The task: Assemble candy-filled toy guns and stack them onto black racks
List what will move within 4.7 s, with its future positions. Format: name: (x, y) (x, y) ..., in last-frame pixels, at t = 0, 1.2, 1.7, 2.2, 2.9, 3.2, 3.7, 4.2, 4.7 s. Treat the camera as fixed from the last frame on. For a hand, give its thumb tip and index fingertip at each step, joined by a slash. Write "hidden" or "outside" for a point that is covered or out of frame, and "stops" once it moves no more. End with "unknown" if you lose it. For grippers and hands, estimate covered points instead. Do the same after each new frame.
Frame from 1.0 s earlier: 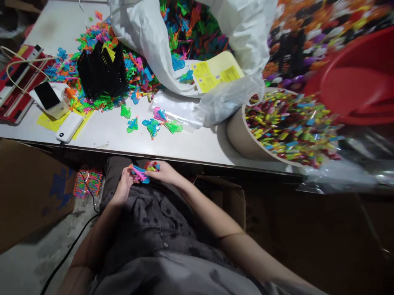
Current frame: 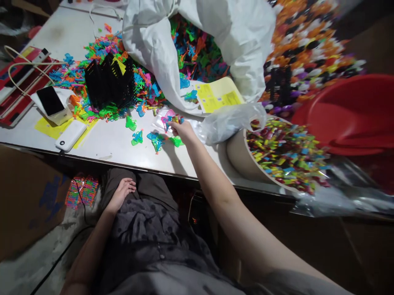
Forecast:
pink and blue toy gun: hidden (149, 182) (148, 180) (148, 182) (143, 183) (126, 160) (115, 146) stops
green and blue toy gun: (156, 143) (156, 143) (156, 143) (156, 143) (156, 143) (156, 143) (165, 162) (154, 185) (145, 187)
bunch of candy sticks: hidden (169, 181) (168, 181) (165, 187) (158, 191) (160, 159) (165, 175) (161, 192) (165, 187)
left hand: (130, 183)/(131, 180) (148, 174)/(144, 172) (153, 182)/(145, 176) (152, 183)/(145, 177) (145, 184)/(141, 178) (128, 161)/(125, 156) (146, 185)/(150, 177) (151, 192)/(151, 185) (143, 185)/(144, 184)

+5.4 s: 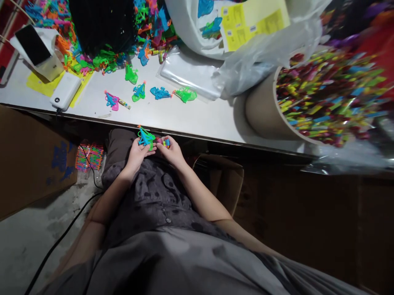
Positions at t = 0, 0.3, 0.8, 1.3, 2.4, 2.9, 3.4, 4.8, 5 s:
green and blue toy gun: (147, 138) (147, 139) (147, 140) (150, 140) (106, 91) stops
all-blue toy gun: (161, 93) (161, 93) (161, 93) (161, 93) (160, 102) (145, 142) (147, 149) (153, 146) (155, 145)
bunch of candy sticks: (164, 142) (164, 142) (163, 144) (163, 143) (172, 112) (157, 144) (171, 137) (170, 144) (172, 144)
left hand: (152, 144)/(146, 139) (152, 146)/(149, 142) (152, 147)/(149, 143) (154, 144)/(153, 140) (135, 121)/(129, 107) (152, 142)/(151, 133) (148, 140)/(142, 139) (154, 141)/(144, 138) (155, 140)/(145, 137)
right hand: (157, 143)/(161, 144) (157, 144)/(160, 144) (158, 147)/(159, 144) (160, 147)/(159, 142) (163, 116)/(168, 120) (148, 145)/(150, 147) (166, 133)/(165, 136) (165, 145)/(160, 141) (166, 143)/(161, 140)

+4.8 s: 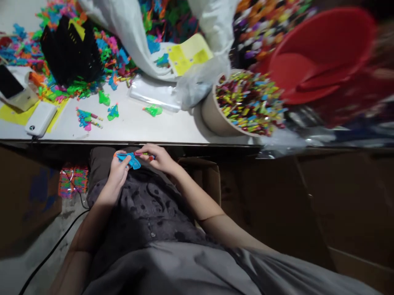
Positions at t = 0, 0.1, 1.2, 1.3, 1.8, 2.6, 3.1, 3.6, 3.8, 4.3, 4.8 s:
all-blue toy gun: (130, 160) (131, 160) hidden hidden hidden (72, 118) stops
green and blue toy gun: (113, 112) (113, 112) (113, 112) (113, 112) (124, 117) (129, 151) (128, 152) (130, 161) (124, 154) (124, 151) (124, 149)
bunch of candy sticks: (146, 157) (148, 156) (145, 115) (145, 116) (144, 117) (143, 127) (143, 154) (142, 152) (141, 152) (138, 153) (138, 151)
left hand: (132, 156)/(123, 154) (133, 155)/(124, 153) (111, 110)/(106, 95) (116, 112)/(111, 102) (125, 121)/(125, 116) (121, 144)/(110, 138) (130, 151)/(125, 147) (133, 162)/(131, 161) (119, 157)/(126, 156) (128, 155)/(121, 152) (129, 155)/(123, 153)
right hand: (141, 158)/(137, 155) (142, 156)/(137, 154) (142, 118)/(139, 114) (142, 117)/(140, 114) (142, 118)/(139, 115) (139, 125)/(136, 128) (136, 152)/(135, 152) (133, 153)/(134, 155) (131, 151)/(135, 157) (133, 155)/(134, 154) (135, 153)/(134, 153)

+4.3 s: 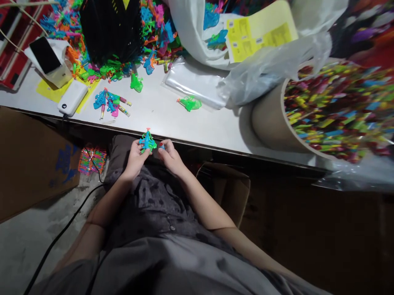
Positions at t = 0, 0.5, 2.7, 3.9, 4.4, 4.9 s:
green and blue toy gun: (148, 142) (148, 140) (112, 96) stops
green toy gun: (190, 103) (190, 103) (168, 90) (137, 140) (123, 151) (120, 145)
green toy gun: (136, 83) (136, 83) (136, 83) (133, 136) (120, 145) (118, 139)
left hand: (152, 148)/(144, 143) (153, 148)/(147, 144) (133, 157)/(137, 150) (139, 137)/(143, 131) (120, 144)/(124, 143) (118, 139)/(122, 135)
right hand: (157, 148)/(158, 147) (160, 147)/(158, 147) (165, 85)/(164, 85) (143, 151)/(137, 147) (282, 119)/(278, 112) outside

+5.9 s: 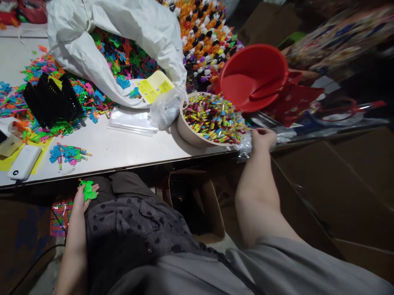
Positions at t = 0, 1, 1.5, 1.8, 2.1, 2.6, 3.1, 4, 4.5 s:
green toy gun: (90, 192) (92, 189) (89, 188) (92, 191) (97, 194) (119, 195) (118, 202) (121, 198) (114, 197)
green toy gun: (87, 187) (90, 184) (88, 183) (90, 185) (92, 188) (117, 184) (116, 192) (120, 189) (112, 187)
pink candy stick: (259, 131) (110, 110) (112, 105) (120, 124) (136, 157) (135, 179) (129, 187) (129, 189) (125, 181)
right hand: (259, 130)/(254, 127) (108, 111)/(111, 112) (109, 105)/(111, 106) (120, 122)/(122, 123) (135, 157)/(136, 157) (130, 180)/(130, 177) (126, 185)/(127, 184) (128, 189)/(130, 191) (119, 199)/(122, 195)

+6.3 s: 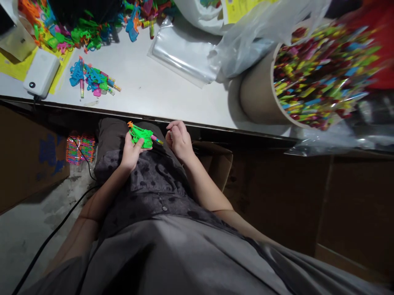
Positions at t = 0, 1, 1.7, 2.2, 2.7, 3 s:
green toy gun: (142, 139) (146, 140) (151, 142) (142, 134) (107, 77) (108, 74)
green toy gun: (141, 133) (146, 133) (150, 136) (141, 128) (104, 71) (105, 68)
pink candy stick: (158, 141) (161, 134) (164, 139) (156, 132) (132, 96) (119, 75)
left hand: (144, 138)/(137, 131) (149, 138)/(141, 130) (154, 140)/(146, 135) (146, 132)/(139, 126) (101, 78)/(84, 62) (107, 76)/(95, 62)
right hand: (172, 127)/(166, 130) (162, 138)/(155, 128) (165, 143)/(156, 131) (152, 138)/(147, 132) unknown

